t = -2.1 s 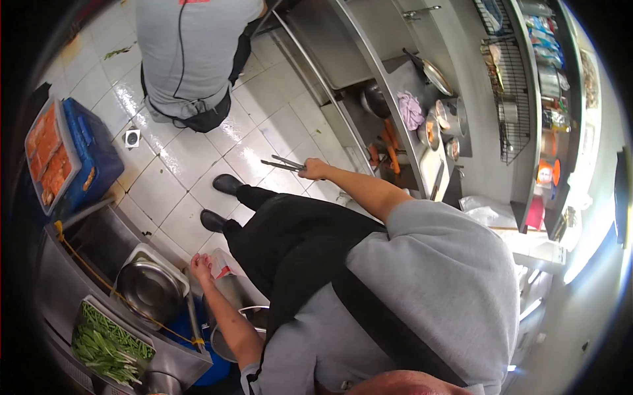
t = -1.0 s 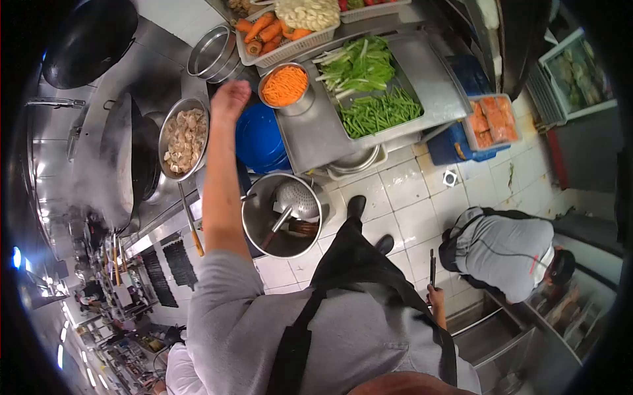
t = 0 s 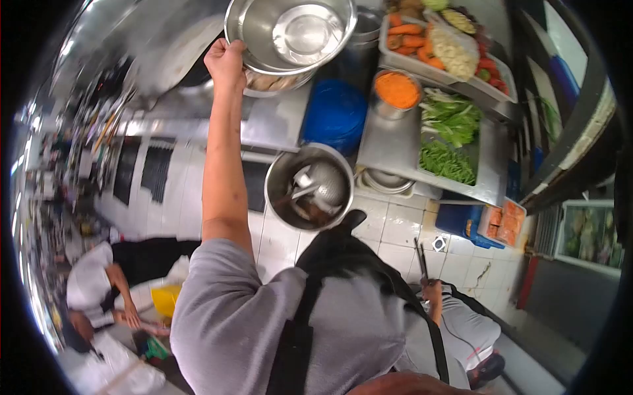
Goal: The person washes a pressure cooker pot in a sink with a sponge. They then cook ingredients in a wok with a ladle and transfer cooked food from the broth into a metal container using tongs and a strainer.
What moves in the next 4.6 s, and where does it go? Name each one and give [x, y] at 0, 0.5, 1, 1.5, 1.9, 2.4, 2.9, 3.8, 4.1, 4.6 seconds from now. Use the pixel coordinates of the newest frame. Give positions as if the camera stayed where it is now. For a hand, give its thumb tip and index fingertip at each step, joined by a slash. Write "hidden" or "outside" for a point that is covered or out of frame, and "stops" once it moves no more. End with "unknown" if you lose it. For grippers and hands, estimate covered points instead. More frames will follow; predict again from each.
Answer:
metal tongs: [422, 263] [397, 201] [170, 126] [148, 84] [152, 68] [142, 64] [115, 97] [150, 69] [155, 65] [149, 71]
round steel container: [291, 28] [162, 239] [124, 236] [105, 185] [104, 144] [112, 114] stops
pale boiled meat piece: hidden hidden hidden hidden [148, 79] [135, 64] [109, 100] [129, 113] stops
left hand: [241, 44]/[233, 51] [152, 258]/[149, 264] [133, 255]/[130, 259] [112, 207]/[109, 212] [109, 163]/[106, 167] [118, 125]/[114, 129] stops
right hand: [422, 278]/[422, 285] [406, 236]/[407, 233] [184, 140]/[188, 127] [154, 83]/[159, 78] [157, 66]/[161, 63] [143, 72]/[148, 70] [116, 106]/[121, 100] [152, 77]/[157, 74] [156, 70]/[161, 70] [152, 76]/[152, 80]

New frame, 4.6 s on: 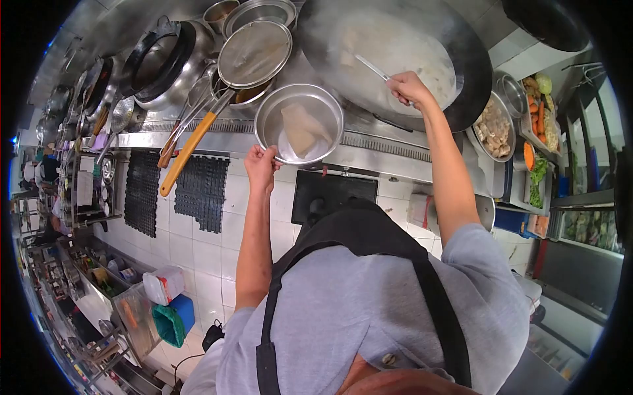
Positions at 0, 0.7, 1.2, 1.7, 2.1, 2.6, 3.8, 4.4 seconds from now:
metal tongs: [376, 70] [338, 143] [416, 89] [397, 64] [411, 53] [405, 39] [415, 31] [365, 116]
large pale boiled meat slab: [348, 49] [304, 95] [304, 127] [305, 129] [306, 129] [308, 129] [303, 126] hidden
right hand: [388, 84]/[394, 92] [370, 159]/[367, 147] [436, 114]/[441, 107] [415, 79]/[417, 77] [417, 61]/[428, 69] [416, 54]/[421, 59] [427, 50]/[425, 56] [390, 129]/[391, 117]

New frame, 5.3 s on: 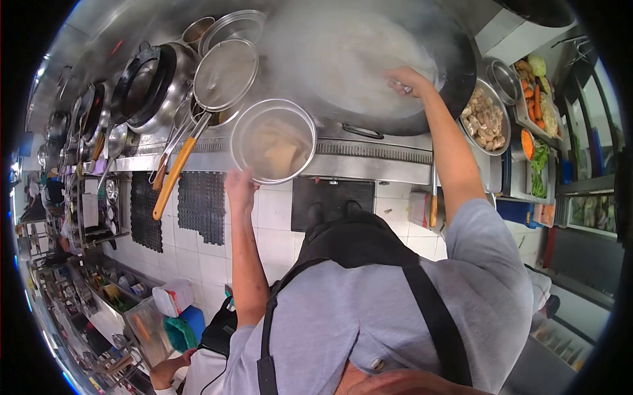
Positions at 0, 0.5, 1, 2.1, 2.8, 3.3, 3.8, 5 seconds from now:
metal tongs: [381, 75] [363, 68] [367, 49] [352, 80] [319, 94] [387, 103] [376, 74] [369, 41]
pale boiled meat piece: hidden hidden hidden hidden [259, 85] [281, 153] stops
right hand: [383, 73]/[388, 81] [365, 77]/[375, 83] [373, 58]/[385, 66] [361, 85]/[368, 89] [363, 118]/[353, 110] [412, 123]/[415, 109] [383, 80]/[389, 81] [383, 49]/[383, 52]

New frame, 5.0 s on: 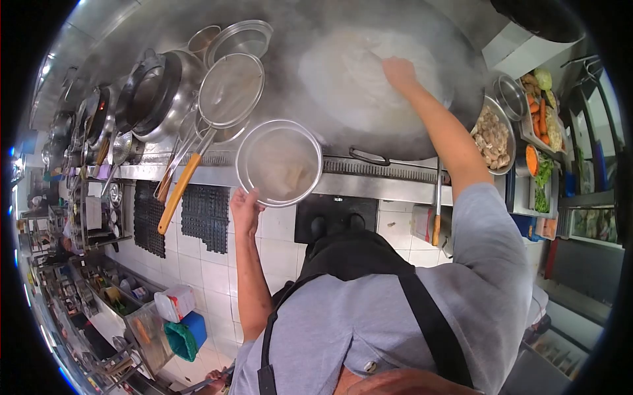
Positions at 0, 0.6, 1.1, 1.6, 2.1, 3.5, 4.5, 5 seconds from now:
metal tongs: [377, 58] [366, 74] [334, 157] [398, 100] [376, 122] [390, 126] [361, 136] [406, 82]
pale boiled meat piece: hidden [313, 49] [275, 175] [276, 171] [276, 174] [277, 173] [279, 174] [283, 174]
right hand: [391, 68]/[391, 70] [396, 97]/[398, 93] [356, 170]/[356, 158] [391, 100]/[398, 107] [386, 126]/[394, 133] [407, 137]/[414, 132] [388, 151]/[387, 136] [410, 91]/[415, 88]

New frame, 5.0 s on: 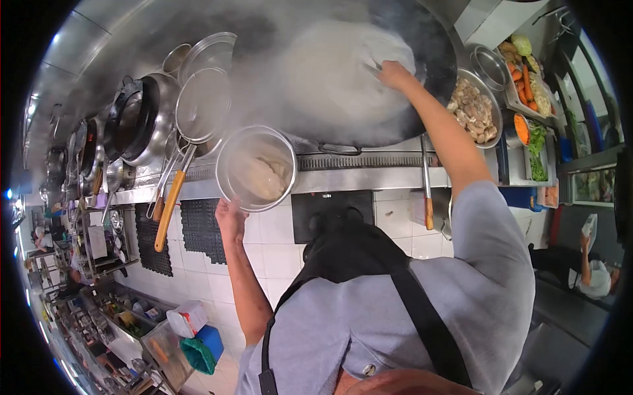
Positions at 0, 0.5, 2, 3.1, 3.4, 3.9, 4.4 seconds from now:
metal tongs: [374, 68] [348, 73] [413, 117] [155, 121] hidden hidden hidden
round steel container: [256, 168] [255, 168] [254, 169] [252, 165] [258, 171] [258, 173] [287, 214]
pale boiled meat piece: [262, 179] [259, 177] [257, 179] [255, 180] [254, 180] [260, 174] [286, 217]
left hand: [237, 196]/[236, 197] [237, 197]/[236, 196] [239, 195]/[238, 197] [238, 196]/[237, 199] [238, 198]/[235, 200] [237, 203]/[235, 196] [256, 234]/[254, 228]
right hand: [378, 76]/[384, 73] [361, 81]/[369, 81] [438, 141]/[443, 130] [154, 152]/[157, 148] [242, 232]/[250, 240] [382, 192]/[384, 189] [380, 187]/[373, 185]

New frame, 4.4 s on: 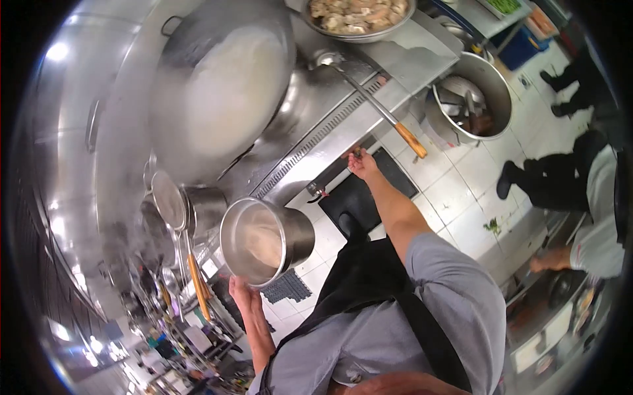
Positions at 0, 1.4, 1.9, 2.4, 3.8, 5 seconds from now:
round steel container: [262, 241] [233, 284] [219, 254] [216, 245] [213, 242] [205, 223]
fine mesh strainer with metal handle: [169, 200] [168, 199] [202, 37] [247, 64] [239, 85] [194, 122]
pale boiled meat piece: [263, 244] hidden [222, 258] [220, 249] [218, 247] [211, 230]
left hand: [242, 273]/[239, 269] [237, 308]/[238, 307] [225, 281]/[223, 287] [222, 273]/[219, 279] [218, 269]/[216, 275] [210, 249]/[210, 256]
right hand: [362, 148]/[354, 152] [171, 279]/[175, 275] [213, 114]/[212, 87] [258, 90]/[261, 91] [247, 116]/[250, 105] [215, 163]/[214, 148]

